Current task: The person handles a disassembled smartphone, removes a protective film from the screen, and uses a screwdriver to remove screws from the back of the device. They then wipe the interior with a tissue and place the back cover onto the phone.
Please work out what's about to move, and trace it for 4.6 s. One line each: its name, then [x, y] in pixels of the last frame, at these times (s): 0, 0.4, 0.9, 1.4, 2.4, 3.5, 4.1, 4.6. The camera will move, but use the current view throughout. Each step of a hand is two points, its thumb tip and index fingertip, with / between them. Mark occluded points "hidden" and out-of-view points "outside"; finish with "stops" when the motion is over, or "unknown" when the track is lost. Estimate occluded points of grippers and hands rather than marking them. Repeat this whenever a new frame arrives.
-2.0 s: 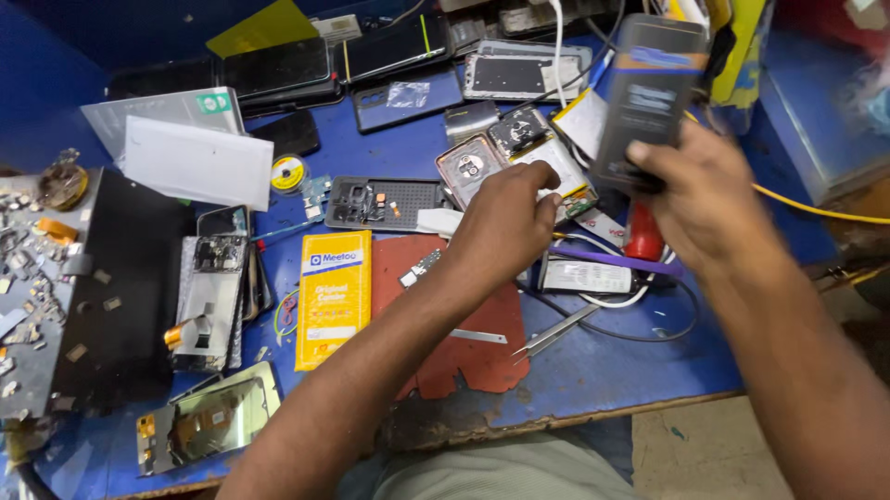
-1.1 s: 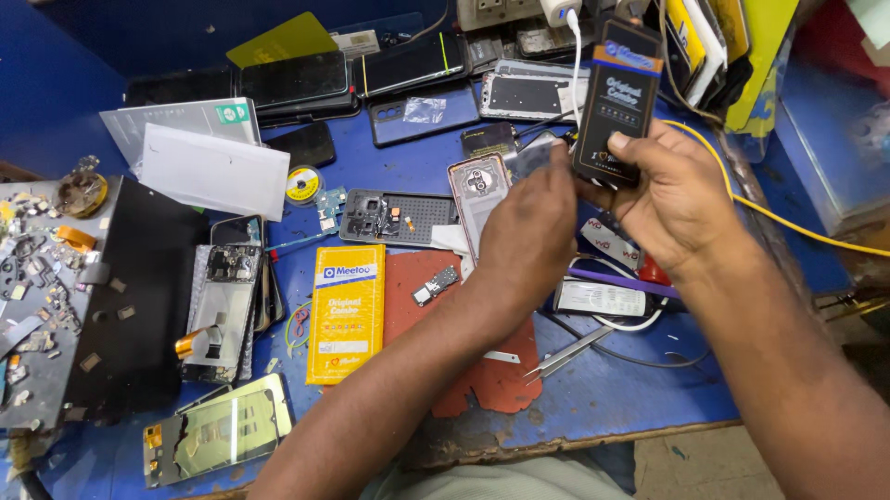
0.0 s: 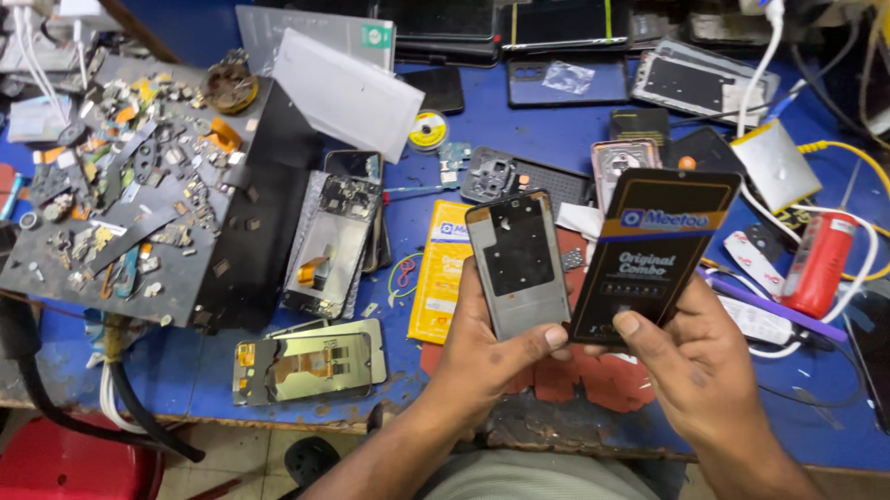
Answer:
black Meetoo replacement screen: [648, 258] [623, 256] [612, 258] [589, 279] [568, 279] [525, 272] [517, 280] [511, 287]
opened smartphone body with battery: [519, 268] [504, 271] [508, 274] [520, 289] [481, 260] [525, 275] [517, 282] [511, 290]
left hand: [557, 327]/[520, 253] [518, 325]/[502, 250] [524, 336]/[512, 259] [529, 362]/[531, 269] [426, 286]/[505, 238] [524, 306]/[536, 269] [518, 305]/[532, 273] [485, 285]/[509, 260]
right hand: [627, 318]/[622, 277] [604, 318]/[594, 272] [596, 321]/[584, 284] [587, 337]/[568, 298] [566, 340]/[567, 297] [549, 323]/[565, 255] [550, 325]/[563, 266] [566, 339]/[562, 280]

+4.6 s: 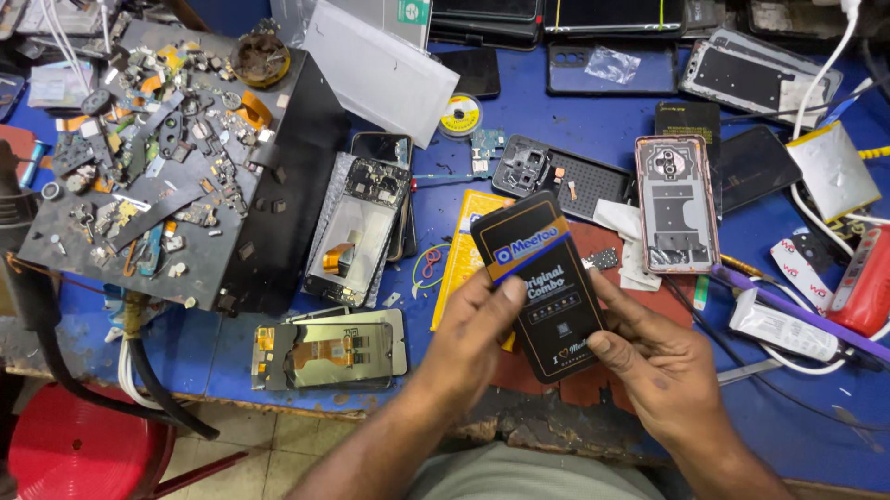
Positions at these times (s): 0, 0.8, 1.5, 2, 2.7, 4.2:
black Meetoo replacement screen: [541, 286] [540, 311] [535, 292] [531, 288] [520, 301] [547, 278]
opened smartphone body with battery: [541, 289] [540, 311] [535, 292] [531, 288] [520, 301] [551, 275]
left hand: [517, 283]/[541, 258] [538, 265]/[557, 220] [518, 235]/[516, 188] [516, 246]/[493, 183] [516, 264]/[521, 208] [520, 276]/[488, 204]
right hand: [594, 342]/[593, 281] [591, 360]/[600, 309] [589, 345]/[571, 337] [584, 332]/[560, 326] [572, 364]/[563, 329] [602, 333]/[604, 307]

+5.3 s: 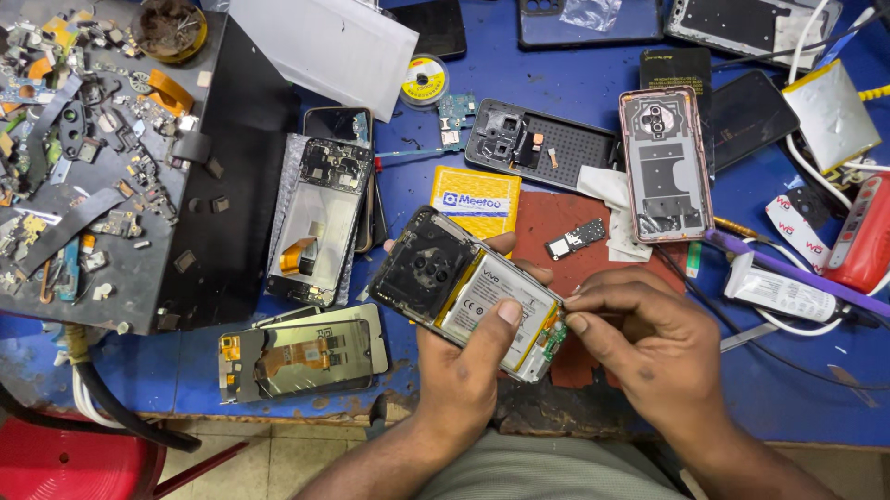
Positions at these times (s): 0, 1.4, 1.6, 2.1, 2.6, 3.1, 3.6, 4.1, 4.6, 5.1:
opened smartphone body with battery: [470, 294] [480, 356] [479, 353] [477, 352] [477, 347] [465, 299] [461, 297] [477, 296] [482, 301] [470, 324]
left hand: [507, 304]/[505, 244] [539, 357]/[522, 282] [535, 354]/[519, 278] [528, 354]/[511, 279] [531, 352]/[512, 277] [489, 306]/[494, 242] [490, 307]/[493, 246] [502, 307]/[510, 247] [513, 322]/[526, 257] [476, 317]/[484, 251]
right hand: [577, 322]/[574, 305] [582, 323]/[573, 304] [583, 324]/[576, 304] [583, 325]/[576, 301] [582, 325]/[573, 305] [590, 340]/[579, 321] [581, 342]/[563, 316] [602, 328]/[584, 304] [583, 330]/[567, 342] [569, 350]/[554, 357]

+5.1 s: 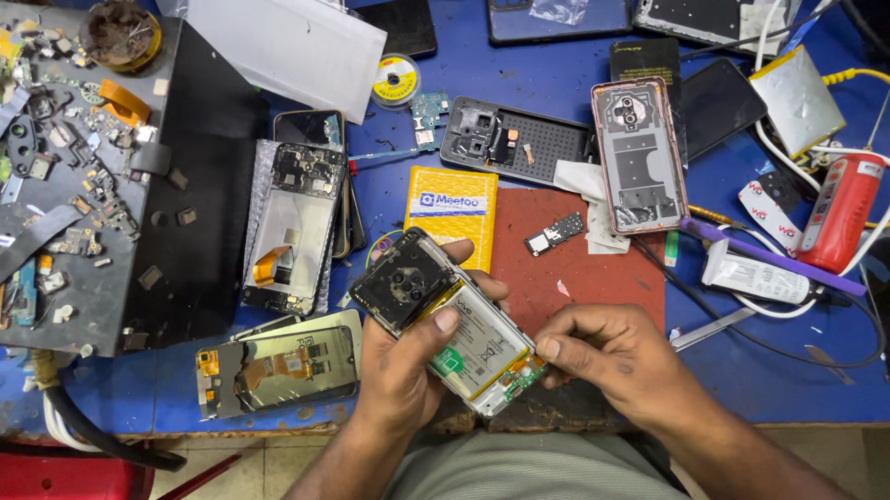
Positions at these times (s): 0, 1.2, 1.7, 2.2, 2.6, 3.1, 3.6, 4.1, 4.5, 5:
black Meetoo replacement screen: hidden [472, 309] [472, 343] [476, 348] [479, 357] [477, 357] [476, 358] [476, 357] [476, 356] [480, 351]
opened smartphone body with battery: [449, 322] [479, 304] [479, 340] [483, 345] [487, 356] [485, 356] [485, 356] [485, 356] stops
left hand: [452, 315]/[458, 248] [451, 308]/[468, 280] [469, 343]/[486, 323] [477, 346]/[490, 327] [468, 344]/[487, 332] [467, 342]/[485, 330] [468, 342]/[485, 328] [469, 344]/[485, 329] [476, 346]/[489, 333] [478, 340]/[486, 320]
right hand: [549, 342]/[535, 350] [520, 350]/[525, 315] [529, 357]/[530, 354] [527, 367]/[530, 361] [522, 373]/[525, 368] [515, 373]/[522, 369] [514, 370]/[518, 367] [515, 372]/[520, 370] [519, 376]/[525, 370] [524, 367]/[530, 367]

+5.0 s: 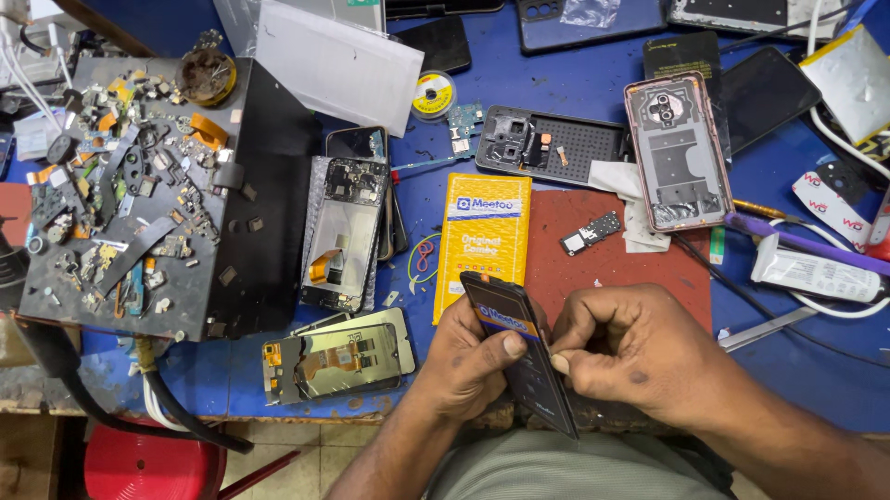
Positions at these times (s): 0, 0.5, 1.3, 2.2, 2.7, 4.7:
black Meetoo replacement screen: [520, 350] [523, 346] [538, 279] [566, 232] [542, 200] [520, 178]
opened smartphone body with battery: [526, 349] [526, 346] [538, 279] [566, 232] [542, 200] [520, 178]
left hand: [517, 338]/[526, 320] [523, 329]/[526, 308] [458, 269]/[577, 261] [498, 185]/[614, 211] [475, 166]/[579, 178] [443, 143]/[550, 144]
right hand: [565, 367]/[572, 367] [571, 353]/[576, 352] [572, 330]/[557, 292] [665, 217]/[678, 116] [564, 313]/[537, 279] outside

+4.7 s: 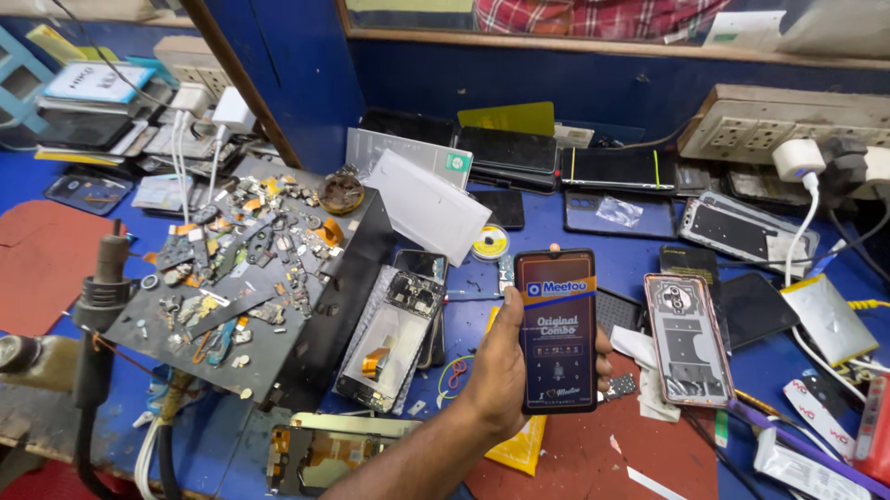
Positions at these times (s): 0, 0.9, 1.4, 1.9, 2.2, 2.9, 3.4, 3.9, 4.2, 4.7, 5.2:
black Meetoo replacement screen: [558, 331] [538, 335] [548, 340] [556, 339] [555, 340] [557, 342] [559, 343] [549, 336] [551, 335] [552, 338] [562, 348]
opened smartphone body with battery: [558, 331] [538, 335] [548, 340] [556, 339] [555, 340] [557, 342] [559, 343] [549, 336] [551, 335] [552, 338] [562, 348]
left hand: [501, 288]/[585, 309] [484, 296]/[568, 319] [493, 298]/[580, 325] [501, 297]/[586, 320] [501, 298]/[589, 323] [504, 301]/[591, 325] [506, 301]/[590, 323] [492, 298]/[584, 328] [492, 298]/[584, 327] [495, 302]/[585, 323] [510, 313]/[589, 331]
right hand: [877, 395]/[867, 382] [727, 343]/[703, 321] [715, 368]/[712, 353] [617, 420]/[622, 389] [618, 418]/[617, 389] [611, 412]/[609, 383] [608, 415]/[608, 383] [580, 460]/[553, 422] [573, 460]/[544, 426] [604, 412]/[599, 383] [573, 433]/[565, 382]

